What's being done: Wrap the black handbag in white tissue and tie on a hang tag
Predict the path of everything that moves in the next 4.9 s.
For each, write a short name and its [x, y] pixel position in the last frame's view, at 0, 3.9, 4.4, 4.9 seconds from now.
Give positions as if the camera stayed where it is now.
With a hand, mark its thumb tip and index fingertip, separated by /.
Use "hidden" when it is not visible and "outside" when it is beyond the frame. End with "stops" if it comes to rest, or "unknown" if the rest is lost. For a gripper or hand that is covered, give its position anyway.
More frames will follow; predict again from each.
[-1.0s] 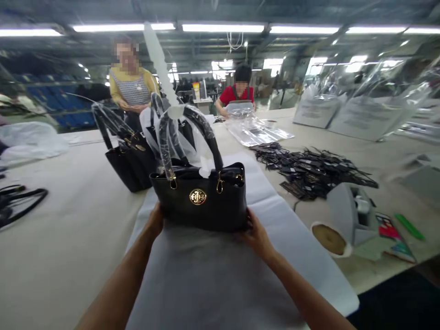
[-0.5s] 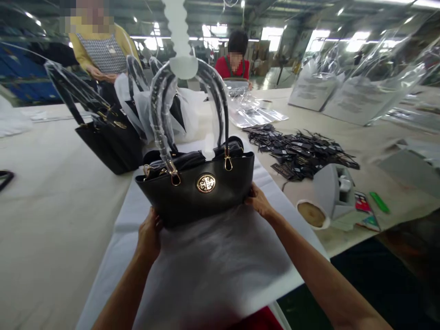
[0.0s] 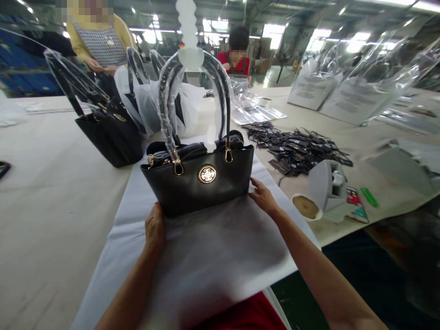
white tissue sheet: [206, 229] [189, 107] [167, 107] [94, 130]
left hand: [156, 203]/[164, 202] [176, 97]/[172, 100] [175, 112]/[178, 119] [159, 107]/[158, 114]
right hand: [249, 193]/[247, 176] [246, 116]/[239, 115] [206, 141]/[187, 113] unknown

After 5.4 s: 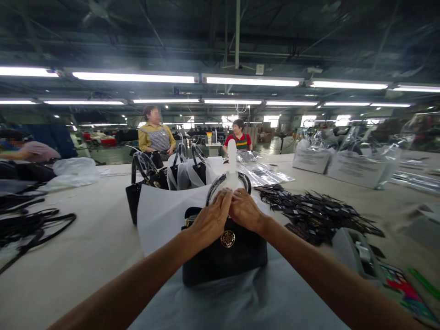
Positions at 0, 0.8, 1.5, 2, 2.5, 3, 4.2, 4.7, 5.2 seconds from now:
black handbag with gold emblem: [225, 249] [220, 240] [224, 236] [229, 233] [230, 231] [232, 232] [227, 234] stops
white tissue sheet: [182, 211] [217, 295] [223, 302] [221, 313] [220, 312] [222, 313] [221, 240] [216, 237] [213, 235]
left hand: [221, 213]/[234, 196] [231, 219]/[225, 223] [228, 228]/[224, 230] [229, 229]/[227, 228] [226, 230]/[228, 229] [226, 228]/[228, 228] [228, 204]/[228, 208] [237, 243]/[239, 222] [235, 233]/[233, 216]
right hand: [227, 207]/[224, 207] [247, 236]/[238, 233] [324, 289]/[324, 289] outside outside/[236, 306] outside [229, 209]/[229, 193] [226, 202]/[231, 206] [224, 210]/[226, 212]

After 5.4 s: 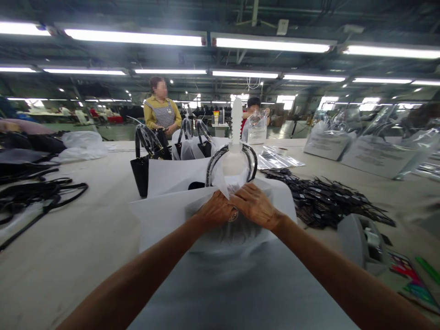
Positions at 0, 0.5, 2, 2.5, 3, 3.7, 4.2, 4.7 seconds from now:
black handbag with gold emblem: [230, 218] [229, 213] [226, 209] [225, 214] stops
white tissue sheet: [220, 215] [216, 208] [217, 205] [213, 210] [219, 216] [219, 211] [219, 209] [216, 212]
left hand: [234, 208]/[235, 203] [223, 218]/[226, 216] [230, 221]/[235, 212] [228, 223]/[233, 212] [231, 226]/[234, 213] [228, 225]/[233, 211] [226, 229]/[231, 215] [242, 271]/[247, 264]
right hand: [233, 198]/[230, 200] [229, 213]/[227, 214] [400, 254]/[396, 259] [395, 294]/[399, 307] [247, 226]/[247, 232] [231, 209]/[237, 222] [242, 234]/[249, 248] [300, 228]/[298, 230]

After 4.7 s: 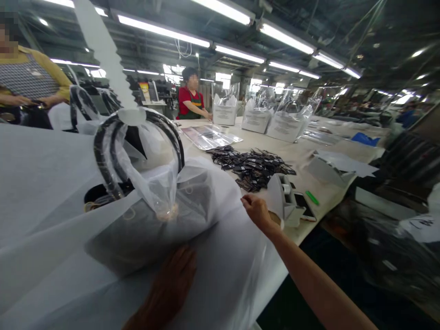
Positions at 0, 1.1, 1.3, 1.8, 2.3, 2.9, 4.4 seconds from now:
black hang tag with string: hidden [248, 179] [233, 195] [216, 214] [218, 216] [218, 217] [220, 221]
left hand: [191, 270]/[197, 257] [195, 269]/[199, 258] [208, 255]/[210, 236] [213, 255]/[217, 251] [209, 257]/[215, 255] [208, 256]/[213, 258] [204, 260]/[206, 264]
right hand: [242, 199]/[241, 202] [251, 185]/[248, 182] [240, 207]/[236, 200] [223, 233]/[220, 220] [224, 233]/[220, 222] [225, 232]/[222, 222] [225, 238]/[222, 227]

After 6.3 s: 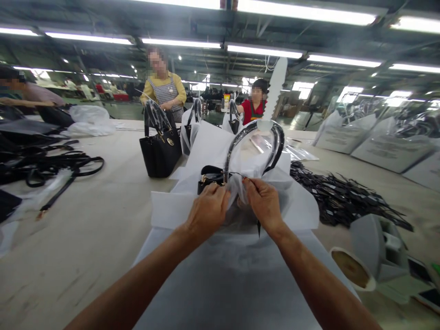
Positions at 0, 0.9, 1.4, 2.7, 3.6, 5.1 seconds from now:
white tissue sheet: [237, 204] [225, 208] stops
black hang tag with string: [259, 225] [251, 217] [246, 210] [242, 206] [240, 221] [221, 193]
left hand: [227, 193]/[227, 195] [222, 175]/[226, 176] [216, 171]/[223, 172] [221, 174]/[220, 176] [222, 196]/[219, 200] [218, 202]/[211, 205]
right hand: [245, 179]/[240, 187] [232, 174]/[230, 178] [232, 172]/[229, 171] [229, 172]/[228, 172] [232, 190]/[229, 194] [232, 182]/[233, 186]

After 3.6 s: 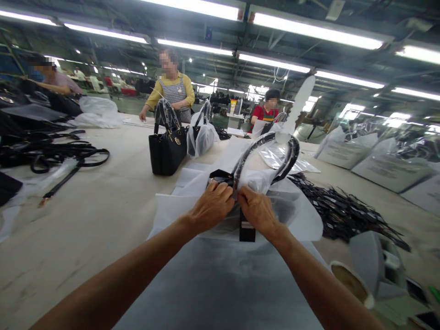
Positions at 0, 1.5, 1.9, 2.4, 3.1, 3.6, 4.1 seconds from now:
black hang tag with string: [247, 226] [233, 197] [230, 196] [230, 195] [232, 192] [233, 190] [229, 193]
left hand: [231, 199]/[227, 203] [230, 205]/[222, 208] [229, 200]/[221, 200] [231, 195]/[219, 198] [233, 191]/[224, 193] [235, 192]/[229, 193] [223, 196]/[224, 203]
right hand: [241, 194]/[237, 198] [245, 187]/[245, 191] [243, 192]/[243, 192] [240, 193]/[240, 193] [241, 193]/[240, 192] [240, 190]/[239, 191] [235, 201]/[234, 201]

